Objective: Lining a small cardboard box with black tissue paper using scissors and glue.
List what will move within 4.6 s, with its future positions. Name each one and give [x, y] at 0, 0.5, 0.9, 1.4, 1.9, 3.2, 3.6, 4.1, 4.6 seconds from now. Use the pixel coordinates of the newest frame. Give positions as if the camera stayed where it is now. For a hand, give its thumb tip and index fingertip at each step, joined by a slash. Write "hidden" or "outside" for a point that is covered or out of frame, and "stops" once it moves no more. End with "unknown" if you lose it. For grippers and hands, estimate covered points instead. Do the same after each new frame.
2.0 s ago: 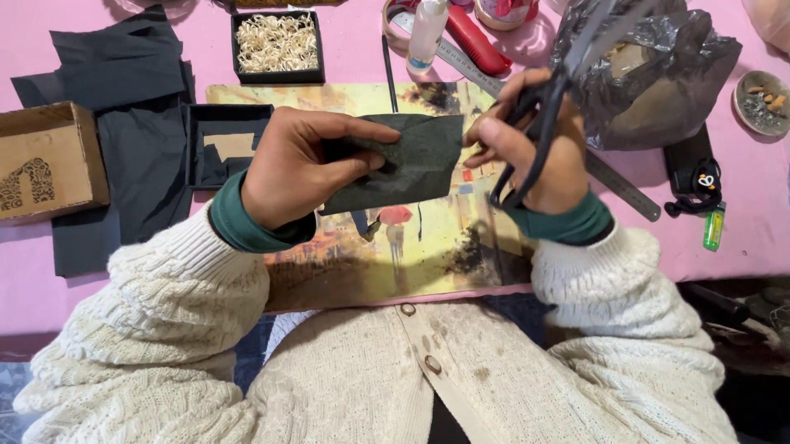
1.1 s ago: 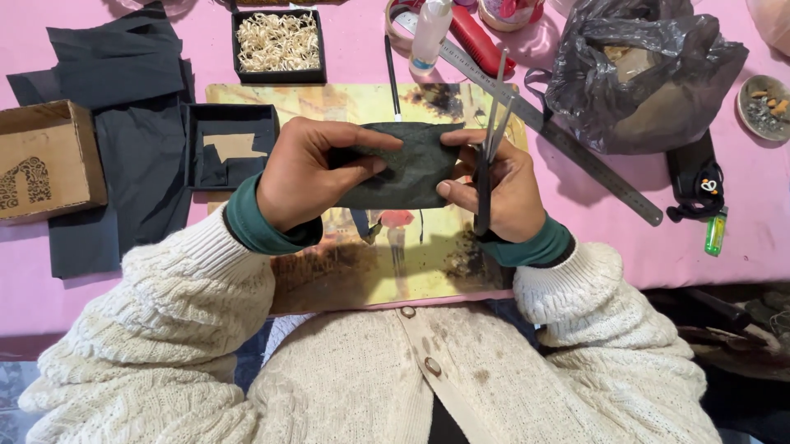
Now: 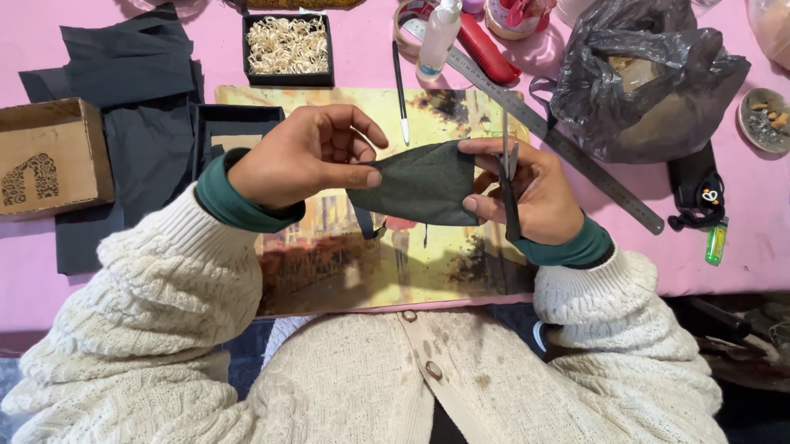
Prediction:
small black tissue paper piece: [417, 184] [417, 194] [416, 197] [416, 202] [416, 205] [424, 193] [422, 194] [427, 199] [423, 203]
black-handled scissors: [507, 176] [501, 176] [505, 175] [505, 173] [501, 175] [520, 155] stops
left hand: [379, 179]/[386, 145] [371, 192]/[360, 187] [368, 187]/[357, 164] [360, 189]/[366, 189] [365, 200]/[360, 171] [378, 185]/[382, 134] [364, 173]/[382, 149] [382, 186]/[389, 137] [359, 163]/[383, 149]

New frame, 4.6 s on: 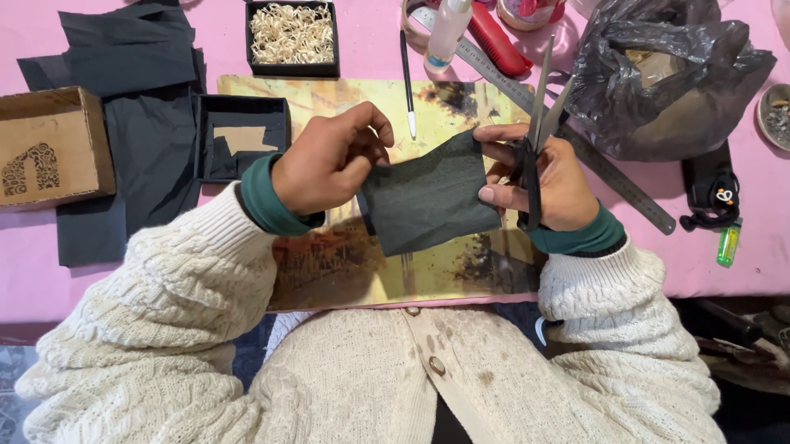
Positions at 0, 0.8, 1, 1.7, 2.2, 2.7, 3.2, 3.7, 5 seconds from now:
small black tissue paper piece: [430, 197] [425, 181] [429, 181] [419, 164] [398, 134] [408, 148] [397, 149] [392, 149] [396, 158]
black-handled scissors: [533, 148] [531, 146] [544, 136] [533, 132] [507, 172] [527, 177] [471, 240] [455, 227] [456, 224]
left hand: [366, 155]/[391, 141] [367, 125]/[385, 122] [322, 93]/[372, 100] [414, 184]/[413, 131] [397, 162]/[383, 89] [409, 184]/[397, 105] [397, 185]/[379, 106] [397, 183]/[380, 108] [400, 193]/[386, 119]
right hand: [486, 194]/[487, 136] [485, 194]/[485, 138] [487, 190]/[490, 131] [472, 182]/[484, 118] [470, 206]/[485, 169] [466, 197]/[491, 189] [472, 275]/[445, 284] [449, 257]/[433, 272] [445, 253]/[439, 268]

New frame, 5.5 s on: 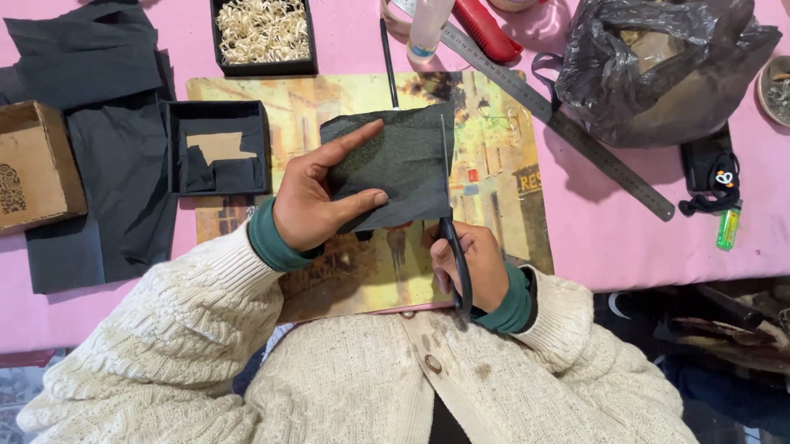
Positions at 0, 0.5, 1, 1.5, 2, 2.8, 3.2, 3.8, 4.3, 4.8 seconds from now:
small black tissue paper piece: [390, 168] [396, 176] [402, 182] [406, 190] [370, 148] [309, 92] [308, 89] [309, 89] [344, 123] [420, 137]
black-handled scissors: [448, 215] [455, 213] [460, 211] [462, 209] [488, 192] [508, 148] stops
black tissue paper scraps: [363, 236] [363, 236] [363, 236] [363, 236] [363, 236] [363, 236] [378, 204] [518, 120] [559, 71] [559, 71]
left hand: [391, 199]/[379, 125] [400, 208]/[388, 134] [404, 216]/[394, 141] [406, 224]/[401, 152] [367, 181]/[354, 106] [315, 132]/[270, 46] [312, 137]/[267, 47] [312, 137]/[270, 47] [345, 154]/[325, 75] [329, 153]/[291, 96]
right hand: [436, 239]/[433, 258] [441, 236]/[442, 258] [440, 235]/[440, 252] [441, 234]/[445, 256] [460, 217]/[480, 211] [410, 207]/[388, 206] [388, 193]/[382, 192] [518, 101]/[507, 85] [588, 38]/[587, 24] [440, 127]/[444, 115]

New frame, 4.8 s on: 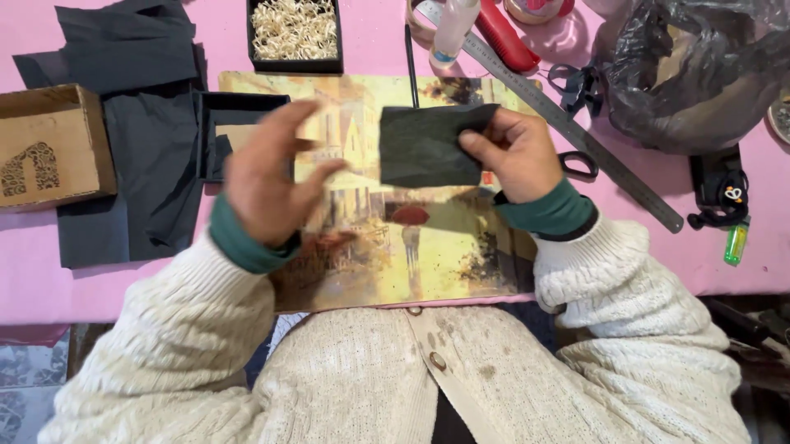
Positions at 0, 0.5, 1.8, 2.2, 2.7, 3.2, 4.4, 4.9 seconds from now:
small black tissue paper piece: [436, 146] [452, 136] [395, 170] [397, 171] [397, 178] [392, 176] [486, 152] [483, 151]
small black box with bare cardboard bottom: [230, 136] [275, 155] [396, 169] stops
left hand: [348, 157]/[317, 100] [323, 193]/[309, 202] [397, 186]/[398, 150] [386, 184]/[386, 154] [395, 195]/[400, 156] [384, 208]/[367, 150] [365, 137]/[361, 110] [370, 233]/[375, 114]
right hand: [456, 137]/[461, 125] [492, 118]/[492, 113] [420, 156]/[435, 155] [423, 154]/[440, 156] [409, 188]/[405, 153] [416, 184]/[420, 162] [525, 111]/[528, 111] [442, 45]/[454, 10]

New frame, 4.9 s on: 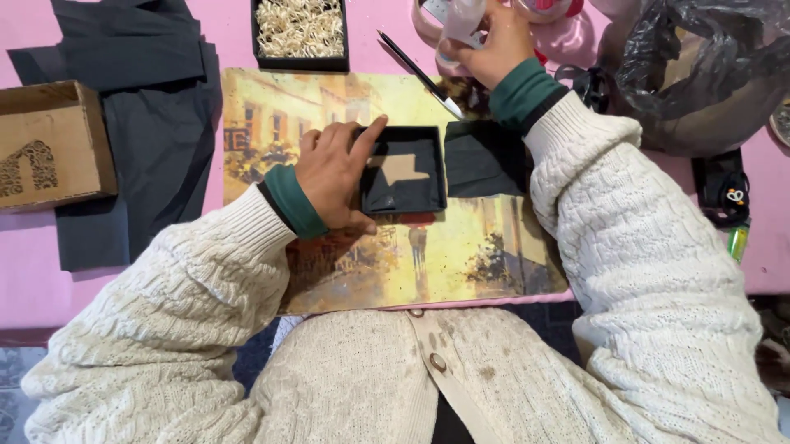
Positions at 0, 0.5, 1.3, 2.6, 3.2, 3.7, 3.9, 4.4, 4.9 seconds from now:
small black box with bare cardboard bottom: [401, 170] [398, 191] [446, 212] [454, 203] [453, 211] [452, 205] [451, 198] [449, 191] [448, 186]
clear glue bottle with blue label: [460, 28] [640, 55] [740, 131] [590, 123] [553, 121] [550, 121] [540, 137] [534, 142] [514, 154]
left hand: [373, 233]/[379, 114] [365, 198]/[401, 112] [411, 131]/[509, 154] [416, 131]/[465, 150] [420, 141]/[463, 155] [419, 137]/[467, 150] [416, 131]/[465, 141] [409, 125]/[463, 140] [408, 121]/[457, 146]
right hand: [447, 46]/[460, 12] [652, 89]/outside [667, 212]/[785, 19] [499, 168]/[553, 98] [484, 171]/[523, 95] [483, 167]/[535, 91] [484, 189]/[550, 107] [458, 177]/[478, 137] [454, 213]/[502, 135]

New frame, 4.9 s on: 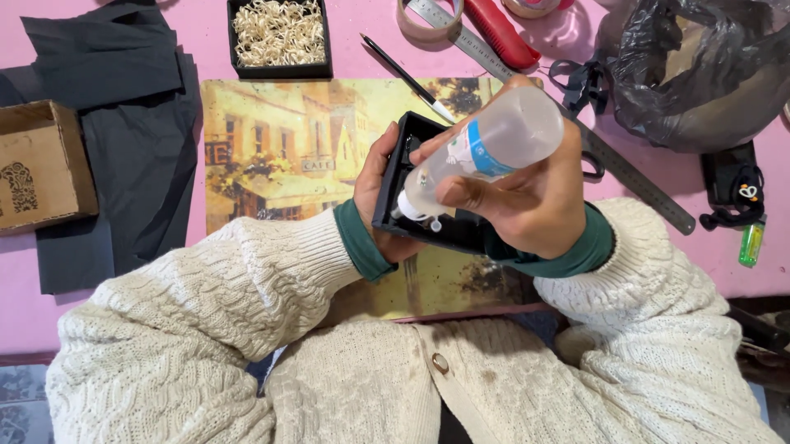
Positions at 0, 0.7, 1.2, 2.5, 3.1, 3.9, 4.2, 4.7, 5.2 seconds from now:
small black box with bare cardboard bottom: [434, 186] [436, 160] [423, 148] [414, 146] [422, 155] [425, 169] [429, 178] stops
clear glue bottle with blue label: [484, 148] [490, 159] [515, 141] [555, 130] [522, 139] [539, 104] [541, 108] [595, 108] [540, 98]
left hand: [393, 126]/[441, 148] [392, 107]/[476, 98] [366, 96]/[459, 72] [351, 92]/[446, 66] [362, 103]/[454, 83] [375, 113]/[432, 122] [384, 121]/[432, 131] [386, 118]/[434, 124] [388, 122]/[439, 128]
right hand: [436, 208]/[477, 134] [435, 215]/[463, 143] [452, 192]/[464, 154] [486, 172]/[549, 97] [463, 200]/[511, 120] [477, 160]/[543, 85] [469, 150]/[511, 93] [534, 148]/[629, 44] [476, 143]/[540, 70]

